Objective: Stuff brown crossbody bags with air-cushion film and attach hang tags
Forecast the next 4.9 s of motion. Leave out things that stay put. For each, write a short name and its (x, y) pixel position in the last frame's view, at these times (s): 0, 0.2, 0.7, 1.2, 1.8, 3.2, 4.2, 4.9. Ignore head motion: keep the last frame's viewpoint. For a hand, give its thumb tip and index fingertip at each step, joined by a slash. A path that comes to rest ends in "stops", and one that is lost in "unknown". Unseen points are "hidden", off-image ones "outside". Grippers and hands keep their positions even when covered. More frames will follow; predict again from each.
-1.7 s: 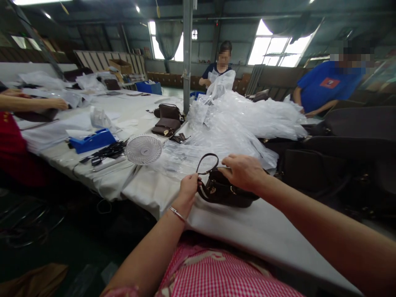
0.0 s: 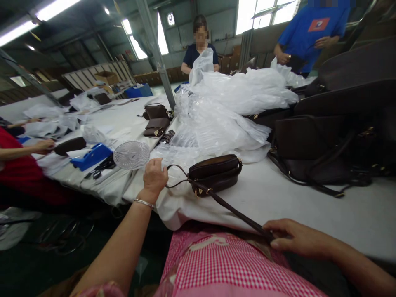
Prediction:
small brown crossbody bag: (215, 175) (214, 175) (214, 177) (212, 175) (214, 173) (215, 177) (208, 177) (204, 182)
left hand: (166, 169)/(164, 160) (200, 193)/(203, 185) (215, 199)/(209, 196) (211, 197)/(209, 193) (205, 192)/(207, 192) (203, 186)/(204, 185) (198, 182)/(176, 166) (198, 190)/(184, 180)
right hand: (270, 245)/(265, 240) (243, 238)/(239, 234) (217, 206)/(222, 216) (276, 255)/(286, 275) (260, 187)/(260, 192) unknown

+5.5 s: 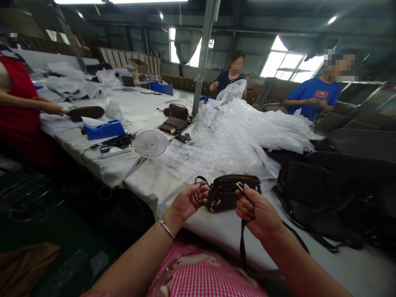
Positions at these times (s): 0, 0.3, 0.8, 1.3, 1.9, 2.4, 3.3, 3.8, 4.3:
small brown crossbody bag: (232, 192) (234, 193) (235, 191) (238, 192) (243, 191) (244, 189) (233, 198) (234, 201) (241, 205)
left hand: (202, 189)/(207, 187) (210, 207)/(209, 199) (224, 188)/(223, 190) (225, 188)/(222, 178) (234, 186)/(230, 188) (233, 186)/(232, 185) (213, 180)/(218, 178) (213, 177)/(216, 174) (224, 186)/(228, 168)
right hand: (245, 184)/(238, 193) (246, 187)/(239, 196) (273, 217)/(265, 226) (333, 231)/(325, 239) (299, 222)/(293, 220) unknown

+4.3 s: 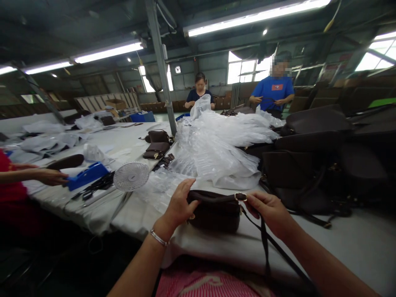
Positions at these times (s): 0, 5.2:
strip of clear air-cushion film: (168, 186) (213, 203)
left hand: (199, 200)/(198, 181) (193, 216)/(188, 198)
right hand: (245, 198)/(242, 206) (235, 222)/(240, 186)

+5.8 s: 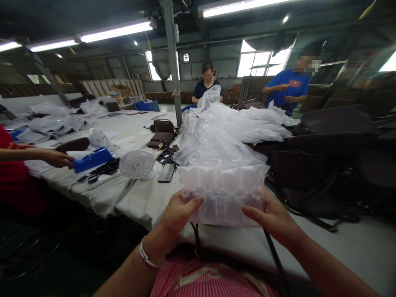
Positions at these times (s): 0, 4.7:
left hand: (204, 197)/(203, 192) (223, 210)/(215, 203)

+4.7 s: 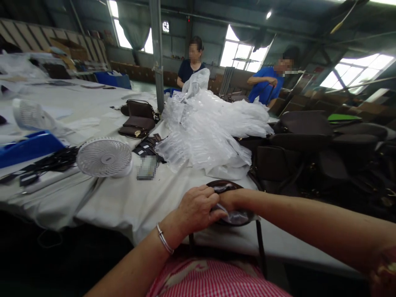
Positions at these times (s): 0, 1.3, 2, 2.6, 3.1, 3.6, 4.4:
small brown crossbody bag: (228, 210) (233, 238) (227, 210) (233, 207) (237, 202) (233, 203) (230, 197)
strip of clear air-cushion film: hidden (258, 238) (255, 205) (266, 199) (284, 200) (269, 206) (259, 204)
left hand: (230, 218)/(217, 208) (230, 202)/(233, 205) (238, 191)/(235, 189) (234, 187)/(235, 178) (230, 215)/(234, 213) (238, 218)/(236, 218) (213, 233)/(210, 232)

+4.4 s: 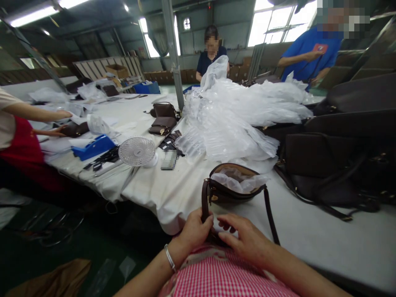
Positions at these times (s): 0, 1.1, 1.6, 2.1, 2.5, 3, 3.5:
small brown crossbody bag: (236, 186) (228, 212) (222, 200) (227, 194) (227, 199) (225, 193) (225, 196)
left hand: (217, 218)/(215, 218) (237, 203)/(238, 187) (160, 117)/(172, 123) (169, 112)/(169, 120) (222, 104)/(221, 106) (205, 108)/(204, 115) (199, 94)/(197, 108)
right hand: (223, 238)/(215, 225) (263, 181)/(266, 199) (349, 173)/(344, 199) (386, 88)/(372, 112) (224, 97)/(233, 112) (255, 101)/(262, 115) (221, 137)/(221, 139)

